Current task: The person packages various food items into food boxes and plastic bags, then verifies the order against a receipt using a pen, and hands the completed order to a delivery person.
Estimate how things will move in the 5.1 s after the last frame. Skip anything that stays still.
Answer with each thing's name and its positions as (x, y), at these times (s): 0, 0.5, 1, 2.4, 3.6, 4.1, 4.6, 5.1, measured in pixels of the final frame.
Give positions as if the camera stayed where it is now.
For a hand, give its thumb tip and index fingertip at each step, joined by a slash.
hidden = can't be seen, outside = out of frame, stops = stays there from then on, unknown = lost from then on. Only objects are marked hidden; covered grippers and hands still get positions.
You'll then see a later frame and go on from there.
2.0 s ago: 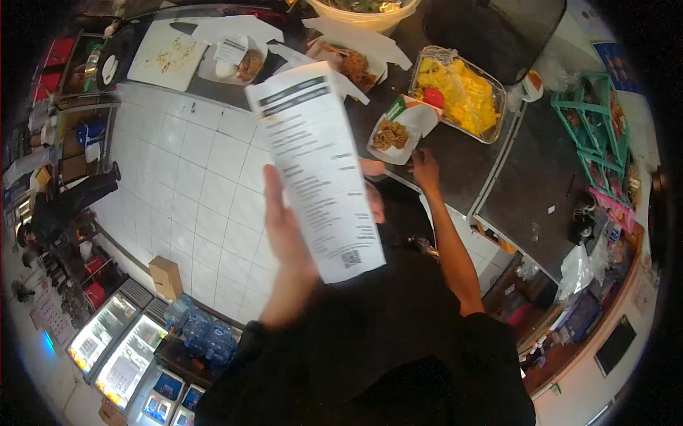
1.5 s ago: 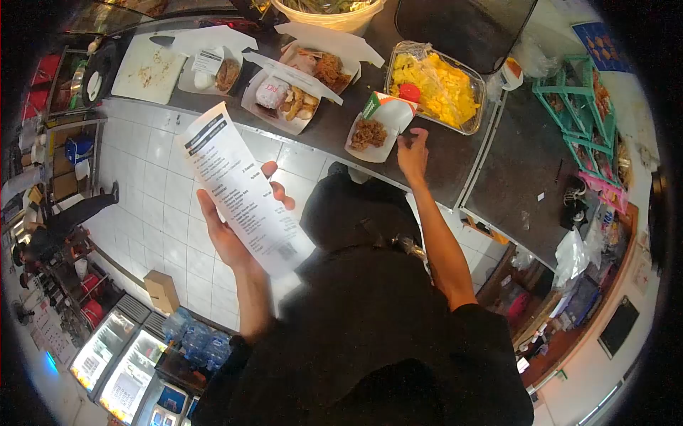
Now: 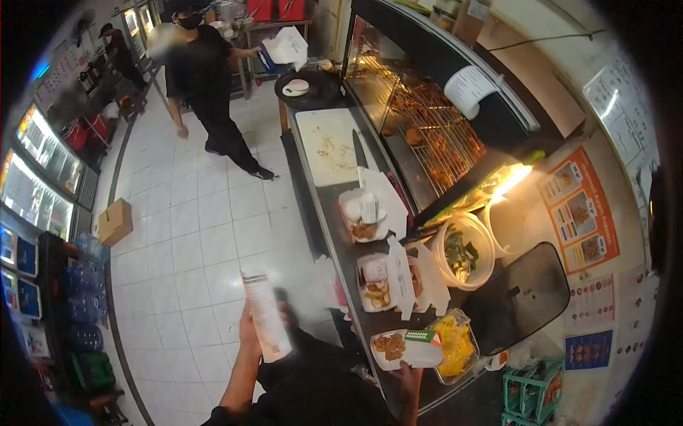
white printed order receipt: (268, 316) (184, 228) (187, 187) (174, 188) (174, 202) (199, 194) (227, 186) (361, 321)
small white, red and green snack box: (406, 349) (346, 186) (341, 137) (336, 132) (344, 142) (342, 166) (339, 205) (409, 396)
left hand: (248, 299)/(275, 294) (166, 217)/(186, 213) (170, 180)/(184, 174) (168, 178)/(180, 185) (167, 212)/(174, 218) unknown
right hand: (402, 362)/(408, 352) (347, 207)/(353, 204) (340, 152)/(348, 151) (293, 196)/(291, 198) (346, 154)/(351, 156) unknown

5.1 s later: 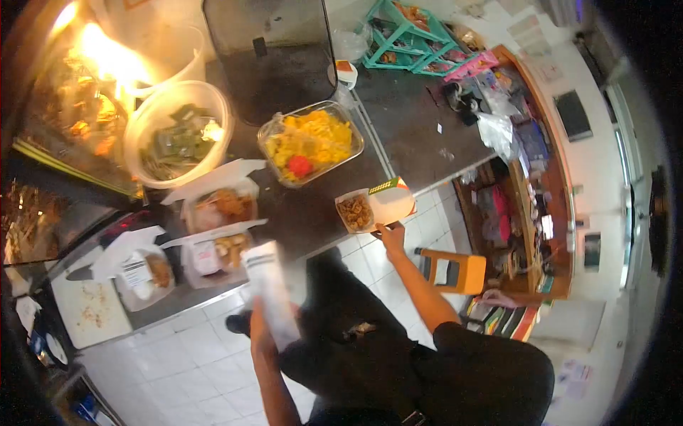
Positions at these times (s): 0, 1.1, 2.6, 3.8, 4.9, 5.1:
white printed order receipt: (272, 295) (320, 228) (414, 150) stops
small white, red and green snack box: (374, 207) (384, 187) stops
black pencil: (432, 97) (432, 97) (440, 160) (433, 164) (440, 169) (438, 170)
left hand: (257, 296)/(278, 289) (320, 236)/(304, 228) (421, 165)/(411, 150) unknown
right hand: (375, 225)/(377, 218) (438, 161)/(437, 158) (434, 153)/(430, 150) (425, 159)/(425, 155) (431, 164)/(431, 162) (429, 164)/(429, 162)

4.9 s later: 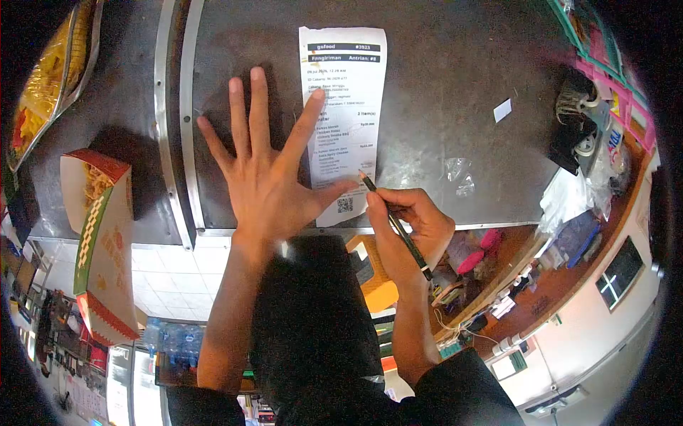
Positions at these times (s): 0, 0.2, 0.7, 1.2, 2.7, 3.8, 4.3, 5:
small white, red and green snack box: (99, 232) (99, 232) (99, 232) (99, 232) (99, 232) (84, 219) (109, 186) (123, 192)
black pencil: (395, 224) (389, 222) (389, 226) (389, 222) (472, 85) hidden (385, 132) (385, 132)
right hand: (373, 197)/(380, 190) (367, 194)/(374, 186) (368, 199)/(375, 194) (366, 197)/(374, 189) (453, 102)/(465, 65) (53, 281)/(37, 238) (70, 183)/(85, 135) (75, 166)/(94, 123)

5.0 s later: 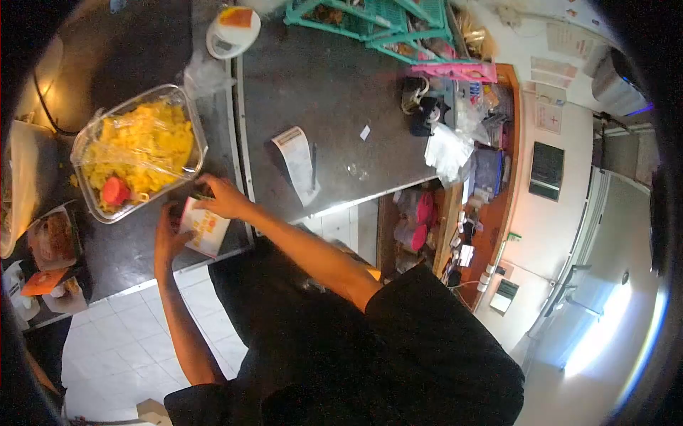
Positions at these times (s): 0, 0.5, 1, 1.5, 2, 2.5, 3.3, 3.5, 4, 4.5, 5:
small white, red and green snack box: (205, 226) (267, 242) (385, 226) (391, 225) (392, 209) (404, 181) (390, 170) (381, 163) (365, 116) stops
orange-lidded meal box with chicken and rice: (57, 292) (57, 292) (57, 292) (57, 292) (57, 292) (57, 292) (57, 292) (57, 292) (57, 292) (110, 292) (204, 251)
left hand: (196, 233)/(187, 213) (267, 245)/(248, 230) (394, 222)/(386, 208) (405, 220)/(391, 212) (409, 200)/(400, 196) (420, 188)/(419, 177) (405, 183)/(402, 172) (392, 167)/(370, 146) (89, 303)/(96, 303) (145, 304)/(138, 303) (169, 244)/(161, 228)
right hand: (198, 203)/(201, 185) (278, 216)/(266, 204) (438, 125)/(436, 123) (433, 135)/(429, 137) (409, 142)/(408, 144) (433, 174)/(424, 173) (409, 173)/(409, 154) (393, 160)/(388, 144) (393, 128)/(399, 122) (209, 212)/(195, 183) (255, 256)/(246, 251)

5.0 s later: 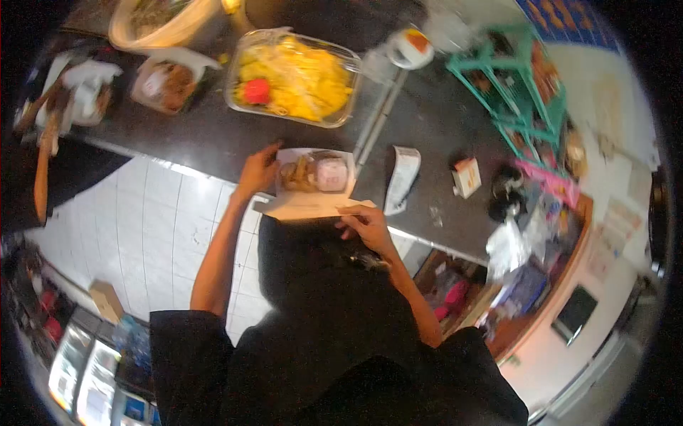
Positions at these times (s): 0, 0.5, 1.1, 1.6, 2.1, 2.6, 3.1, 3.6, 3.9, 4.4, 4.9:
orange-lidded meal box with chicken and rice: (315, 181) (355, 186) (361, 187) (351, 186) (345, 179) (340, 174) (337, 173) (323, 177) (323, 180) (330, 184) (323, 176)
left hand: (274, 162)/(276, 146) (302, 211)/(302, 207) (296, 210)/(285, 194) (298, 209)/(302, 203) (300, 174)/(288, 157) (299, 170)/(286, 148) (298, 168)/(287, 144) (280, 170)/(275, 157) (276, 179)/(265, 157) (283, 189)/(272, 163) (282, 181)/(267, 156)
right hand: (344, 217)/(338, 209) (348, 215)/(340, 214) (360, 233)/(368, 221) (345, 230)/(346, 221) (357, 191)/(374, 182) (353, 189)/(374, 172) (349, 185)/(367, 171) (337, 183)/(355, 169) (339, 193)/(355, 174) (342, 198)/(357, 183) (342, 187)/(357, 175)

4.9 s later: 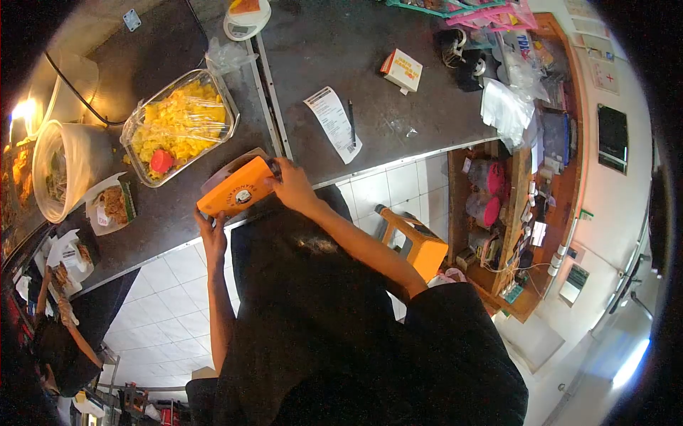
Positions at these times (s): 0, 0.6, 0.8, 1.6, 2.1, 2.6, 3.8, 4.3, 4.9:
orange-lidded meal box with chicken and rice: (236, 187) (237, 181) (229, 186) (231, 184) (229, 186) (227, 185) (238, 181) (235, 181) (249, 167)
left hand: (222, 211)/(201, 201) (217, 205)/(207, 194) (211, 207)/(192, 191) (213, 201)/(209, 201) (214, 208)/(201, 207) (219, 200)/(193, 187) (232, 189)/(219, 158) (230, 186)/(216, 161) (263, 188)/(242, 162)
right hand: (268, 178)/(275, 157) (269, 174)/(271, 144) (260, 185)/(247, 147) (260, 192)/(240, 152) (261, 196)/(242, 155) (259, 191)/(240, 151) (479, 81)/(475, 80) (459, 101)/(462, 107) (269, 151)/(266, 152)

